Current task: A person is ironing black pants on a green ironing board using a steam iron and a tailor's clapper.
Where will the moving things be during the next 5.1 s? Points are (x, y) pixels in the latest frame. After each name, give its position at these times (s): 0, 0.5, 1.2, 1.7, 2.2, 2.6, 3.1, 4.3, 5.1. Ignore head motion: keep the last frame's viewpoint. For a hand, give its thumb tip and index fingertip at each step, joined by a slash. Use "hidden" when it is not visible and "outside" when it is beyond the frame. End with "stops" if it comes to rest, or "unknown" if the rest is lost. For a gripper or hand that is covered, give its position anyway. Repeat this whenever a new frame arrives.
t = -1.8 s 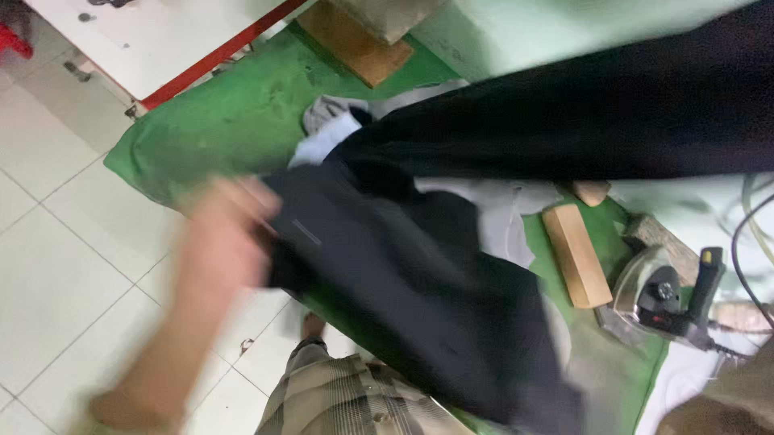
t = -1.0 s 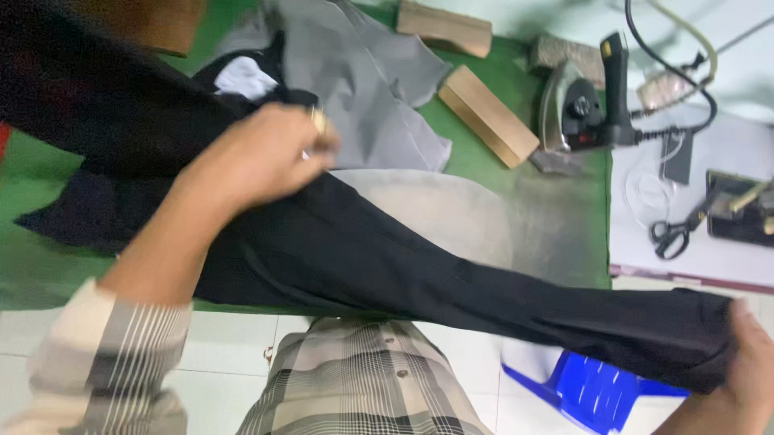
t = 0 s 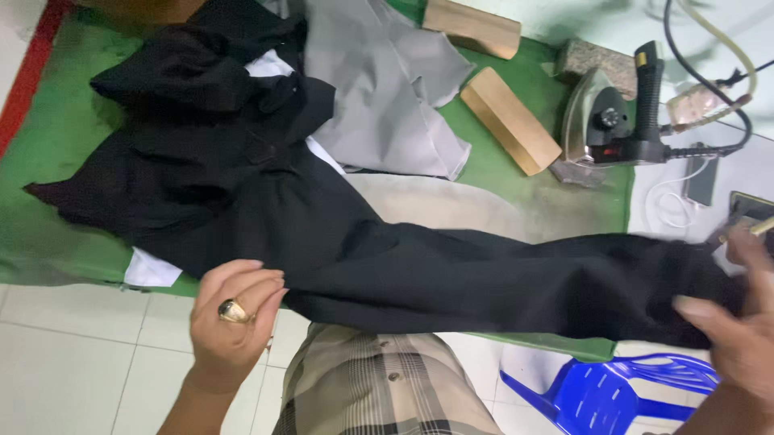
black pants: (296, 217) (294, 203) (259, 175) (271, 180) (256, 189) (175, 187) (256, 182) (240, 183) (246, 190)
left hand: (281, 289)/(281, 287) (190, 212)/(212, 204) (169, 266)/(167, 238) (205, 276)/(206, 262) (284, 133)/(270, 141) (85, 262)/(95, 218) (310, 178)/(309, 156) (309, 266)/(287, 246) (208, 198)/(220, 180)
right hand: (708, 308)/(715, 294) (721, 166)/outside (508, 257)/(522, 229) (523, 268)/(535, 242) (521, 216)/(537, 222) (533, 331)/(529, 327) (497, 231)/(495, 238) (399, 291)/(388, 246) (396, 305)/(382, 244)

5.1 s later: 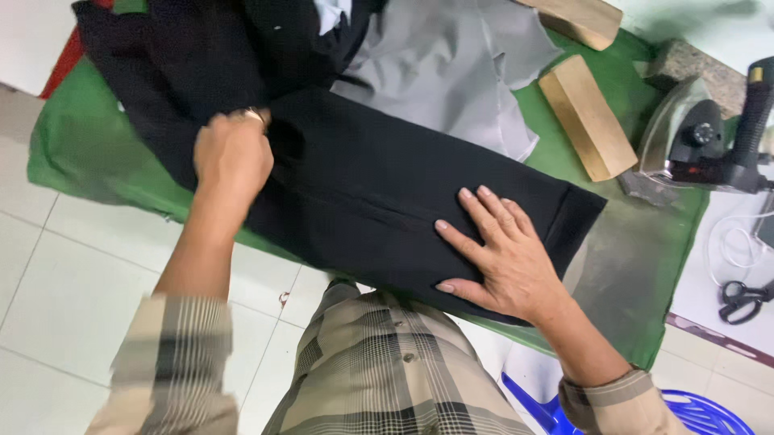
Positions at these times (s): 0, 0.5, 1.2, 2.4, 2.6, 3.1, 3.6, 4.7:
black pants: (302, 151) (350, 150) (315, 166) (289, 143) stops
steam iron: (704, 135) (704, 135) (704, 135) (610, 288) (560, 287) (414, 207) (259, 180) (530, 258)
left hand: (265, 152)/(278, 136) (419, 265)/(444, 220) (212, 207)/(211, 199) (456, 282)/(460, 245) (434, 294)/(435, 237) (281, 212)/(277, 183) (55, 162)/(89, 133) (426, 277)/(487, 171)
right hand: (439, 295)/(437, 231) (502, 314)/(533, 220) (509, 324)/(549, 220) (625, 314)/(629, 270) (546, 315)/(571, 294) (376, 251)/(420, 200) (224, 235)/(288, 190) (522, 283)/(562, 270)

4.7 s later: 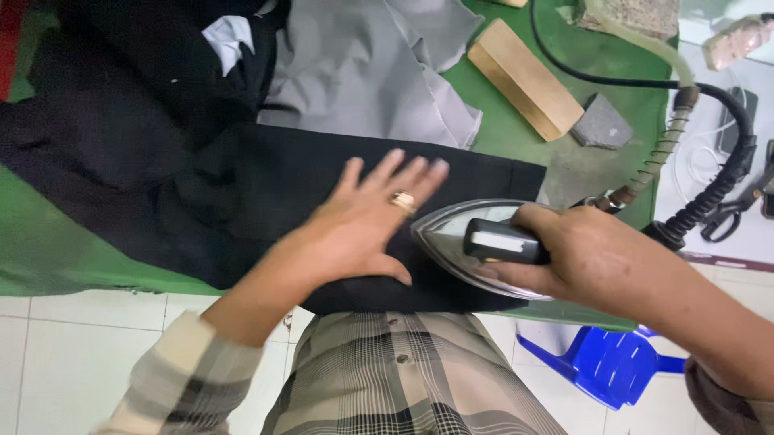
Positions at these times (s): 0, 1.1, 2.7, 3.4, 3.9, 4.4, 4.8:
steam iron: (496, 248) (353, 257) (649, 78) stops
wooden tailor's clapper: (525, 80) (525, 80) (525, 80) (578, 59) (400, 226) (457, 149) (553, 169)
left hand: (402, 289)/(433, 171) (127, 329)/(124, 321) (218, 343)/(209, 312) (264, 307)/(259, 299) (209, 304)/(209, 293) (184, 323)/(182, 315) (215, 288)/(250, 284)
right hand: (492, 277)/(529, 253) (336, 343)/(351, 280) (685, 5)/(680, 45) (566, 125)/(606, 80) (437, 276)/(408, 228) (466, 192)/(468, 147) (557, 164)/(567, 136)

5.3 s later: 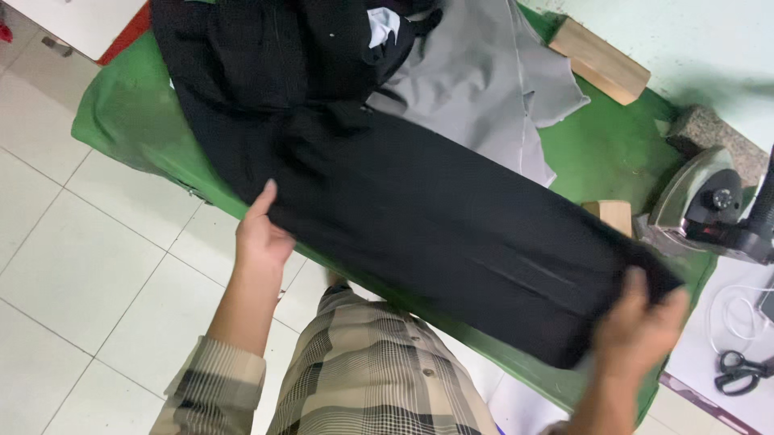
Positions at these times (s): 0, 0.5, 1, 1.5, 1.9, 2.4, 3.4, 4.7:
black pants: (351, 181) (394, 200) (396, 190) (378, 192) (373, 179) (366, 186) (350, 222) (350, 214)
left hand: (278, 188)/(282, 182) (372, 286)/(347, 297) (349, 218)/(341, 219) (287, 155)/(286, 128) (397, 250)/(382, 196) (377, 297)/(358, 267) (243, 275)/(255, 262) (357, 133)/(360, 127)
right hand: (643, 279)/(654, 288) (696, 358)/(693, 367) (596, 263)/(602, 245) (440, 269)/(444, 214) (425, 125)/(444, 148) (424, 131)/(436, 132) (536, 267)/(569, 226) (612, 294)/(631, 278)

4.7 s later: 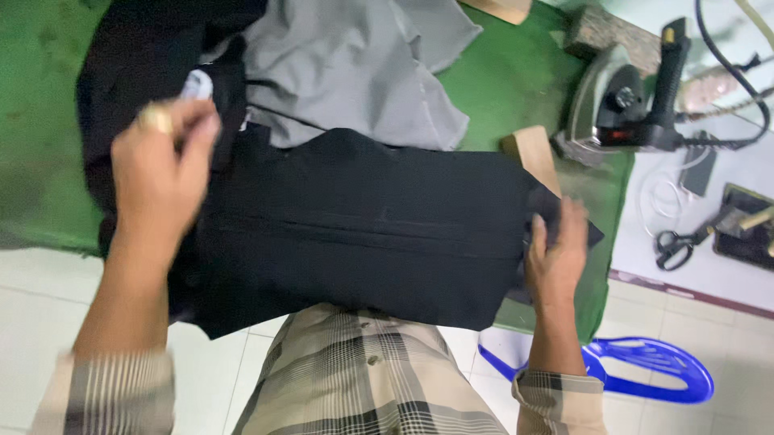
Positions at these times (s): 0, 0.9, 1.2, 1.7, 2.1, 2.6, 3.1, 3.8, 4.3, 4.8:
steam iron: (625, 101) (624, 102) (625, 96) (536, 259) (404, 236) (267, 206) (296, 221) (498, 245) (512, 226) (274, 210)
left hand: (229, 142)/(232, 133) (443, 278)/(451, 239) (386, 279)/(390, 224) (391, 290)/(393, 222) (307, 262)/(262, 179) (132, 347)/(113, 337) (166, 306)/(155, 296) (294, 246)/(271, 154) (296, 254)/(262, 162) (229, 305)/(212, 300)
right hand: (543, 225)/(557, 204) (635, 66)/(663, 72) (663, 41)/(650, 79) (554, 289)/(583, 274) (393, 282)/(449, 252) (196, 222)/(274, 185) (246, 265)/(309, 212) (509, 260)/(531, 221) (517, 208)/(539, 211) (218, 220)/(301, 191)

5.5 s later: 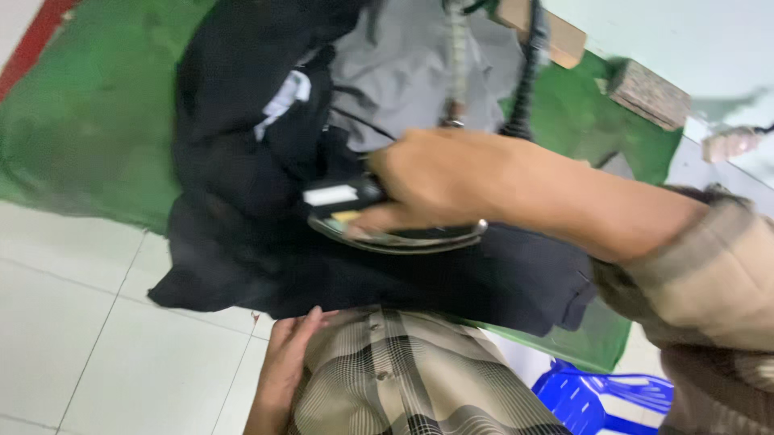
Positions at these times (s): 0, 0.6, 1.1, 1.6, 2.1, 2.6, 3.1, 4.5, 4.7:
black pants: (314, 230) (314, 230) (314, 230) (314, 230) (314, 230) (314, 230) (314, 230) (377, 178) (465, 199)
steam iron: (397, 211) (616, 260) (707, 154) (682, 128) (677, 135) stops
wooden tailor's clapper: (575, 182) (575, 182) (575, 182) (575, 182) (636, 141) (512, 219) (378, 210) (566, 138) (566, 138)
left hand: (320, 314)/(334, 324) (378, 333)/(373, 329) unknown
right hand: (354, 240)/(410, 197) (611, 262)/(622, 257) (745, 105)/(715, 142) (687, 99)/(712, 97) (608, 168)/(650, 114) (476, 260)/(471, 213) (350, 251)/(314, 201) unknown

